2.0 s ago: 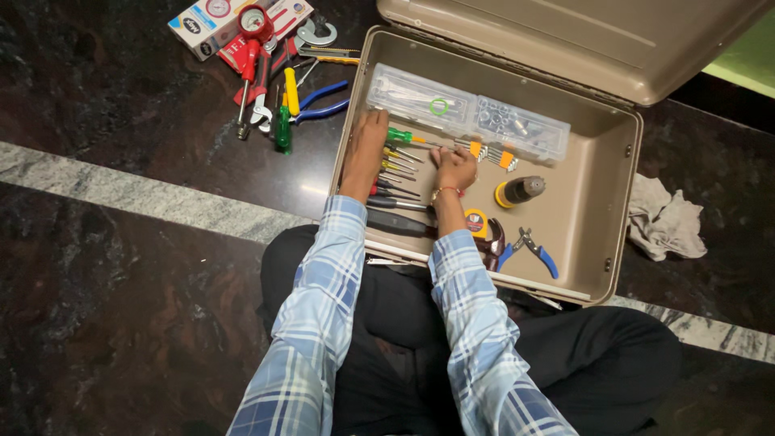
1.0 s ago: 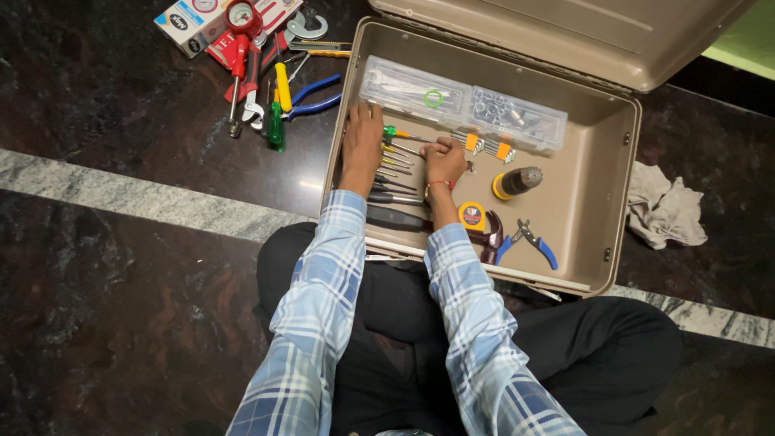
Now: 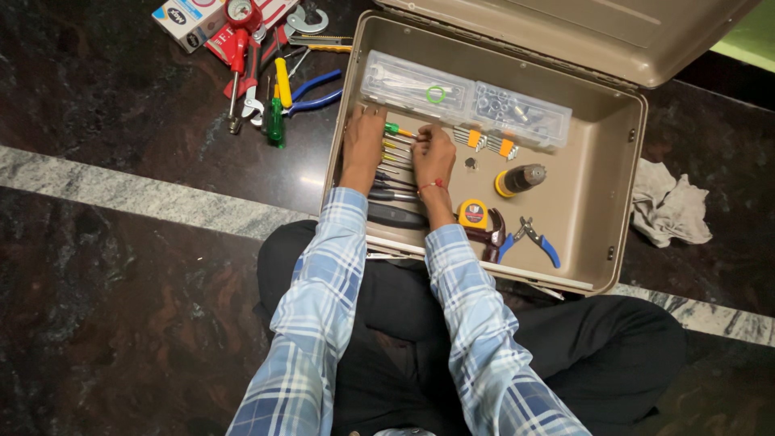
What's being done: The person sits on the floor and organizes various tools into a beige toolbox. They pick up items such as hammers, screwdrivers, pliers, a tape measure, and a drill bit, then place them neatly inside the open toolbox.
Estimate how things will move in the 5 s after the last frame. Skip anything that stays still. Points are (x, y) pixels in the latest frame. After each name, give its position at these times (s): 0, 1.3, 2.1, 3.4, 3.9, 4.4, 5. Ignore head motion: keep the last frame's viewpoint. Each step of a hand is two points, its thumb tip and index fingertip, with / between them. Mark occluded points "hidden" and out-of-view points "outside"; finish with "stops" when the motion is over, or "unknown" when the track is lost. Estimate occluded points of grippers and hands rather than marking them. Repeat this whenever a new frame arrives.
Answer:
green-handled screwdriver: (403, 132) (384, 117) stops
slim black screwdriver: (266, 103) (266, 103) (251, 108) (242, 125) (237, 131) stops
left hand: (372, 132)/(382, 110) (206, 128)/(230, 123) (206, 124)/(237, 117) (222, 122)/(240, 115) (226, 136)/(230, 130) (213, 152)/(216, 145) (203, 163)/(209, 158)
right hand: (419, 143)/(420, 131) (266, 139)/(276, 112) (263, 139)/(260, 113) (250, 135)/(246, 121) (251, 142)/(243, 128) (246, 151)/(242, 126) (249, 149)/(261, 108)

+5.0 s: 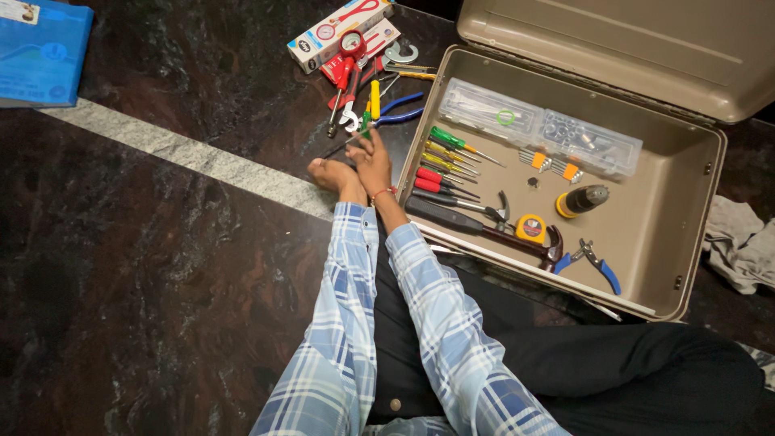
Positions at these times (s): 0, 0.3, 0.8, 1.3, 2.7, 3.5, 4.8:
slim black screwdriver: (348, 143) (361, 141) (366, 136) (424, 141) (477, 124) (471, 126) (470, 125)
left hand: (317, 160)/(321, 158) (322, 147)/(333, 148) (320, 135)/(338, 140) (389, 131)/(398, 139) (453, 123)/(450, 102) (445, 137)/(443, 112) (356, 100)/(355, 102)
right hand: (355, 150)/(369, 120) (371, 137)/(382, 120) (374, 133)/(378, 134) (456, 140)/(445, 147) (497, 130)/(495, 128) (492, 137)/(483, 127) (486, 136)/(475, 119)

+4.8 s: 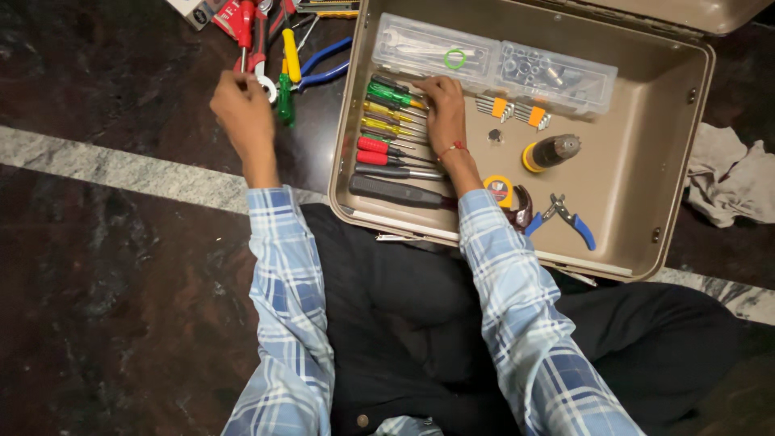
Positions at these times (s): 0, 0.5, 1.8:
green-handled screwdriver: (285, 87) (285, 87) (249, 79)
left hand: (253, 78)/(253, 79) (271, 100)/(265, 106) (253, 125)/(261, 115)
right hand: (432, 101)/(414, 82) (289, 102)/(283, 74) (272, 101)/(271, 71)

